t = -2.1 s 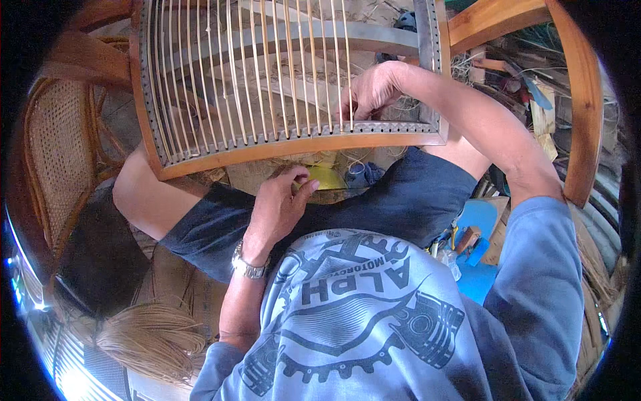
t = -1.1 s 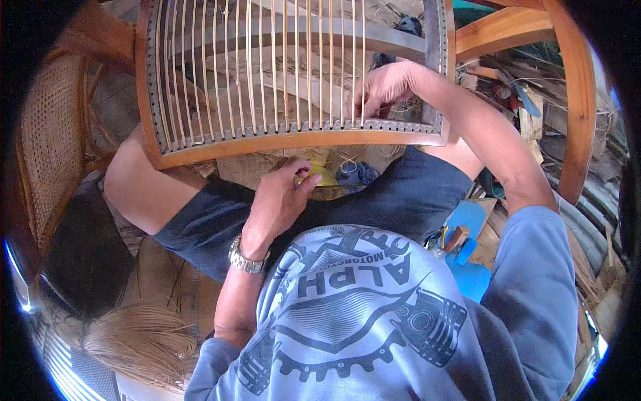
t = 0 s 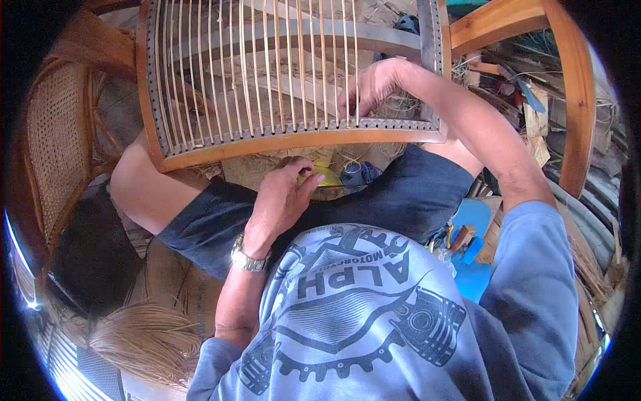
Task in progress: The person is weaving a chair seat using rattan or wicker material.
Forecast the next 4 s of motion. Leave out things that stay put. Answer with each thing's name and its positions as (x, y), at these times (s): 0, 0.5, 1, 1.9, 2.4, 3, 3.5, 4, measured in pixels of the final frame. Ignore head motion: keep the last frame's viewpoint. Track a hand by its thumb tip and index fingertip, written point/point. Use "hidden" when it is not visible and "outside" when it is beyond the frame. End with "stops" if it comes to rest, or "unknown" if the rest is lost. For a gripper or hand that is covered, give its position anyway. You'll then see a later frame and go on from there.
long thin rattan strand: (358, 90) (352, 87) (347, 86) (346, 82) (347, 85) (349, 88) (352, 86) (350, 91)
left hand: (320, 180)/(311, 170) (339, 176)/(327, 164) (354, 147)/(344, 121) (346, 153)/(339, 131) (341, 164)/(337, 142) (340, 165)/(337, 143) (340, 175)/(335, 161) (313, 118)/(353, 115)
right hand: (360, 125)/(345, 125) (368, 124)/(357, 122) (365, 127)/(350, 126) (367, 117)/(356, 117) (365, 126)/(352, 130) (356, 129)/(345, 130) (356, 127)/(347, 127) (359, 98)/(353, 94)

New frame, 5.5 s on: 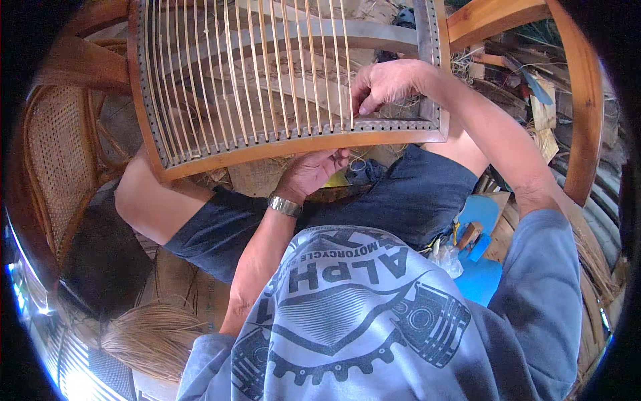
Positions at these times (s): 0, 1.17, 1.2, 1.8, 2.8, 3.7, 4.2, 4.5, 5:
long thin rattan strand: (351, 95) (359, 95) (359, 95) (359, 93) (359, 93) (356, 96) (349, 91) (343, 85) (349, 86)
left hand: (330, 145)/(341, 140) (314, 129)/(328, 122) (314, 130)/(328, 123) (316, 131)/(331, 126) (312, 127)/(323, 121) (319, 135)/(326, 125) (361, 171)/(347, 164) (349, 133)/(343, 124) (355, 101)/(348, 95)
right hand: (362, 118)/(354, 118) (365, 128)/(348, 130) (365, 129)/(347, 130) (359, 126)/(349, 125) (357, 127)/(346, 125) (362, 124)/(351, 125) (352, 128)/(339, 125) (348, 126)/(335, 127) (338, 126)/(327, 126)

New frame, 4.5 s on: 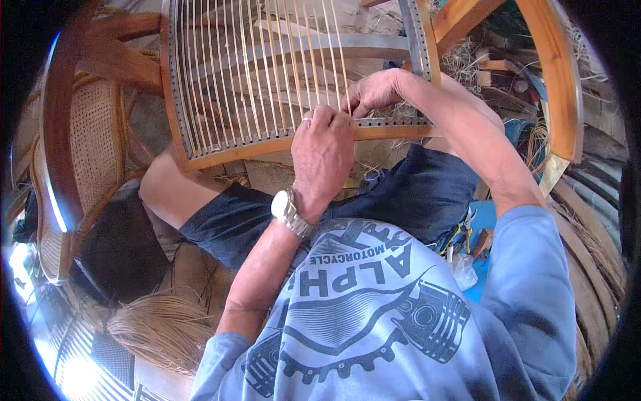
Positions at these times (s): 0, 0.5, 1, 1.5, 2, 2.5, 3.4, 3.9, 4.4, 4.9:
long thin rattan strand: (347, 90) (350, 89) (345, 94) (359, 87) (292, 108) (314, 79) (369, 59) (413, 37) (374, 57) (344, 81)
left hand: (352, 130)/(346, 122) (346, 94)/(341, 90) (346, 107)/(340, 103) unknown
right hand: (355, 128)/(344, 131) (346, 130)/(337, 131) (352, 127)/(336, 127) (349, 128)/(336, 130) (338, 122)/(323, 123) (333, 128)/(323, 129) (365, 118)/(355, 108) (359, 124)/(352, 124) (359, 106)/(357, 106) (339, 81)/(338, 78)

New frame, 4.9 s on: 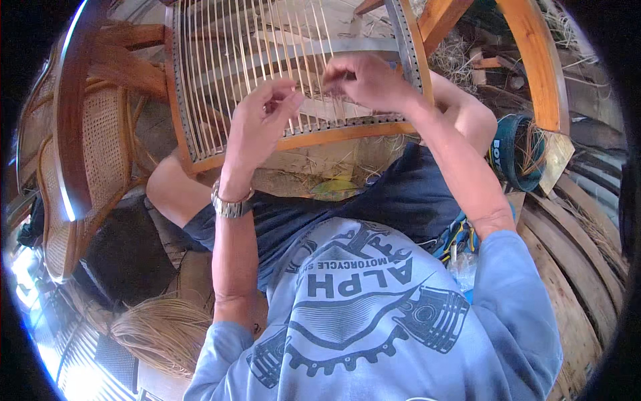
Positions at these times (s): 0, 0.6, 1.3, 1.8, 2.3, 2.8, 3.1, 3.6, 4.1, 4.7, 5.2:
long thin rattan strand: (334, 85) (314, 15) (343, 10) (331, 6) (327, 15) (317, 23) (320, 32) (318, 32) (316, 35) (316, 35) (321, 33)
left hand: (301, 97)/(295, 86) (332, 87)/(344, 88) (346, 57)/(350, 60) (332, 22)/(334, 29) outside outside outside outside outside outside outside
right hand: (329, 85)/(327, 83) outside outside outside (345, 15)/(346, 16) outside outside outside outside outside outside

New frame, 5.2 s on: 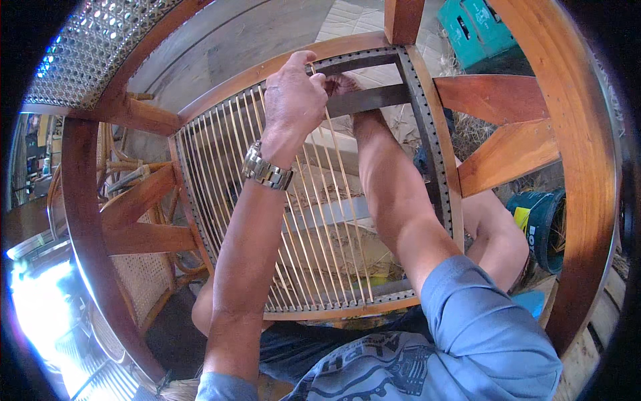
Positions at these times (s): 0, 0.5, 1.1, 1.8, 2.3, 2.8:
long thin rattan strand: (340, 160) (334, 163) (333, 163) (333, 165) (337, 163) (334, 130)
left hand: (321, 77)/(310, 60) (312, 79)/(301, 65) (305, 74)/(276, 61) (318, 102)/(308, 111) (312, 99)/(313, 118) (305, 68)/(322, 69)
right hand: (318, 74)/(314, 80) (309, 74)/(306, 79) (309, 77)/(305, 81) (308, 96)/(303, 100) (321, 85)/(315, 88) (332, 145)/(339, 148)

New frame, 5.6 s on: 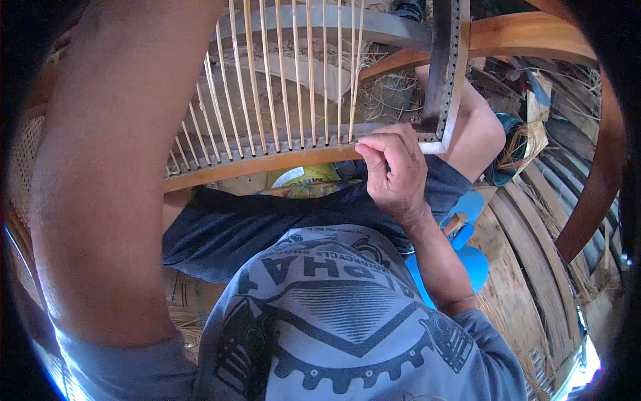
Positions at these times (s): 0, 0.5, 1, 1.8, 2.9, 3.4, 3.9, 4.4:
coiled bundle of rattan strips: (515, 148) (515, 148) (515, 148) (515, 148) (513, 137) (525, 173) (522, 173) (519, 169)
right hand: (361, 145)/(368, 140) (352, 152)/(357, 149) (360, 154)/(363, 149) (445, 224)/(446, 221) (509, 136)/(513, 134) (497, 179)/(499, 178) (492, 180)/(493, 177) (490, 177)/(492, 175)

